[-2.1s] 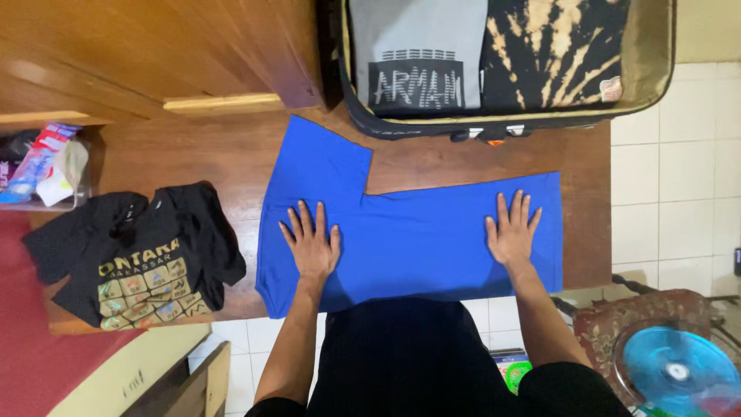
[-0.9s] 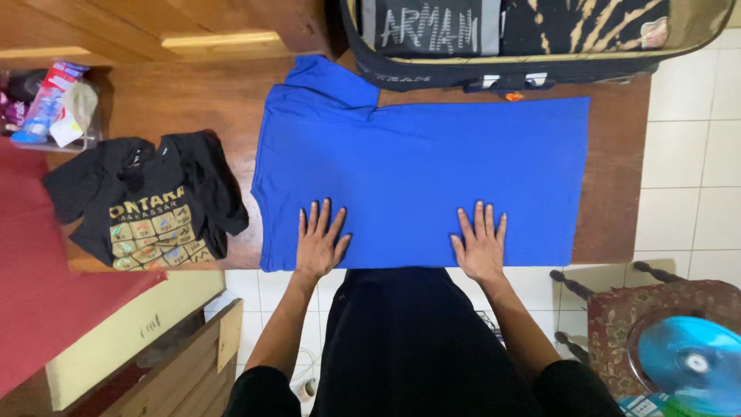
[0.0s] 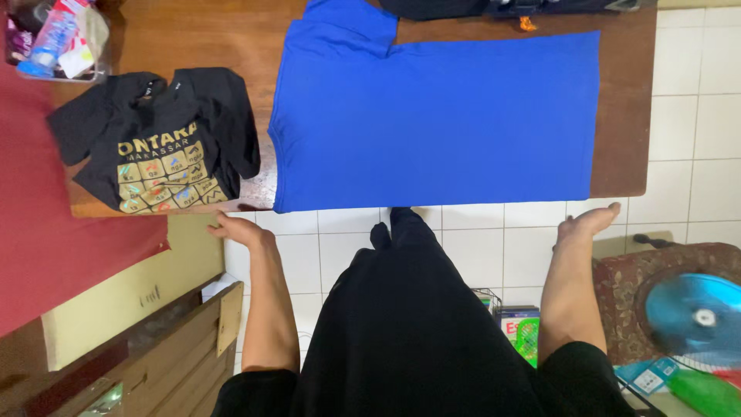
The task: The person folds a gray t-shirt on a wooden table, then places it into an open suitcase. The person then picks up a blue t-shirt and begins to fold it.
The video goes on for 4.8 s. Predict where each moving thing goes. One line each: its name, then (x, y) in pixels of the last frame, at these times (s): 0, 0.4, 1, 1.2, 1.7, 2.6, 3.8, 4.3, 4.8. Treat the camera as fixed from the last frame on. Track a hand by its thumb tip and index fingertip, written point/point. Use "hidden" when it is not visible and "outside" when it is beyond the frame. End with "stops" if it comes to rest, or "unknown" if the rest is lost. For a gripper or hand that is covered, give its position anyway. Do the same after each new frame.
blue t-shirt: (428, 119) (428, 119) (419, 112) (408, 112) (408, 106) (418, 157) (410, 132) (413, 128) (412, 138)
left hand: (211, 209)/(212, 206) (316, 174)/(292, 152) outside outside outside (262, 121)/(255, 123) (230, 35)/(229, 32) (252, 58)/(241, 61) (257, 49)/(252, 58)
right hand: (621, 199)/(609, 200) (539, 173)/(563, 158) (561, 61)/(557, 32) (558, 49)/(554, 10) (572, 69)/(575, 54) (559, 163)/(562, 152) (550, 68)/(564, 58) (516, 120)/(520, 101) (578, 62)/(588, 51)

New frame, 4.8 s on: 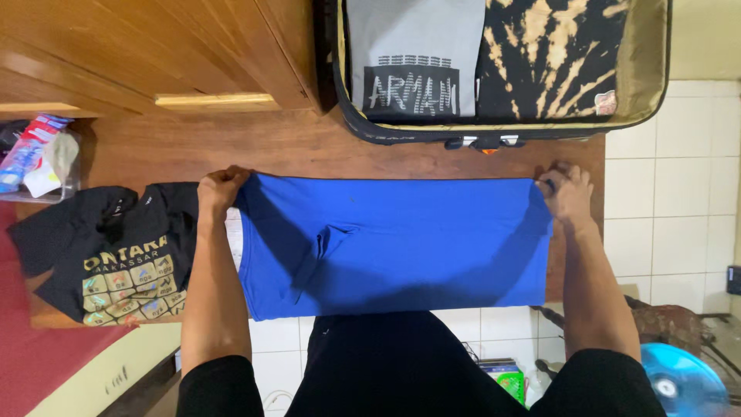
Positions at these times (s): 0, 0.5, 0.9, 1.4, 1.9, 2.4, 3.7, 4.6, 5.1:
blue t-shirt: (394, 244) (391, 237) (388, 239) (381, 241) (377, 236) (370, 238) (368, 241) (348, 248) (365, 230)
left hand: (244, 172)/(239, 177) (342, 192)/(341, 178) (351, 210)/(350, 181) (241, 191)/(221, 166) (261, 209)/(248, 185) (291, 313)/(284, 303) (303, 229)/(282, 215) (302, 296)/(267, 286) (281, 227)/(260, 205)
right hand: (539, 182)/(547, 174) (425, 199)/(432, 177) (496, 189)/(513, 164) (499, 196)/(524, 170) (323, 254)/(298, 239) (362, 283)/(344, 273) (253, 175)/(259, 163) (251, 199)/(229, 173) (356, 307)/(333, 288)

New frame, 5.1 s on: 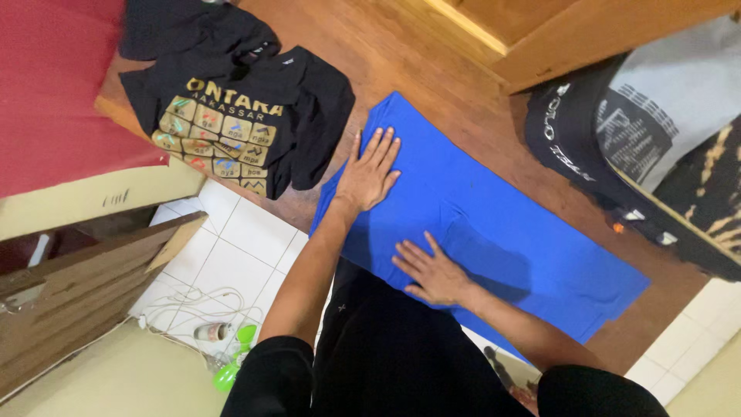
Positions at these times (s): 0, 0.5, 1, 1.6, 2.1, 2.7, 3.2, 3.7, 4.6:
blue t-shirt: (472, 232) (477, 263) (475, 261) (474, 257) (480, 250) (497, 266) (488, 263) (500, 266) (487, 271)
left hand: (399, 173)/(397, 140) (420, 162)/(417, 127) (424, 162)/(424, 130) (433, 266)/(466, 229) (480, 241)/(489, 235) (537, 255)/(553, 250) (557, 279)/(581, 262) (550, 284)/(578, 257) (568, 275)/(594, 258)
right hand: (408, 286)/(398, 255) (417, 239)/(435, 238) (432, 260)/(450, 256) (485, 270)/(492, 267) (592, 334)/(606, 324) (631, 313)/(642, 299) (623, 298)/(632, 293) (594, 306)/(623, 298) (593, 289)/(595, 280)

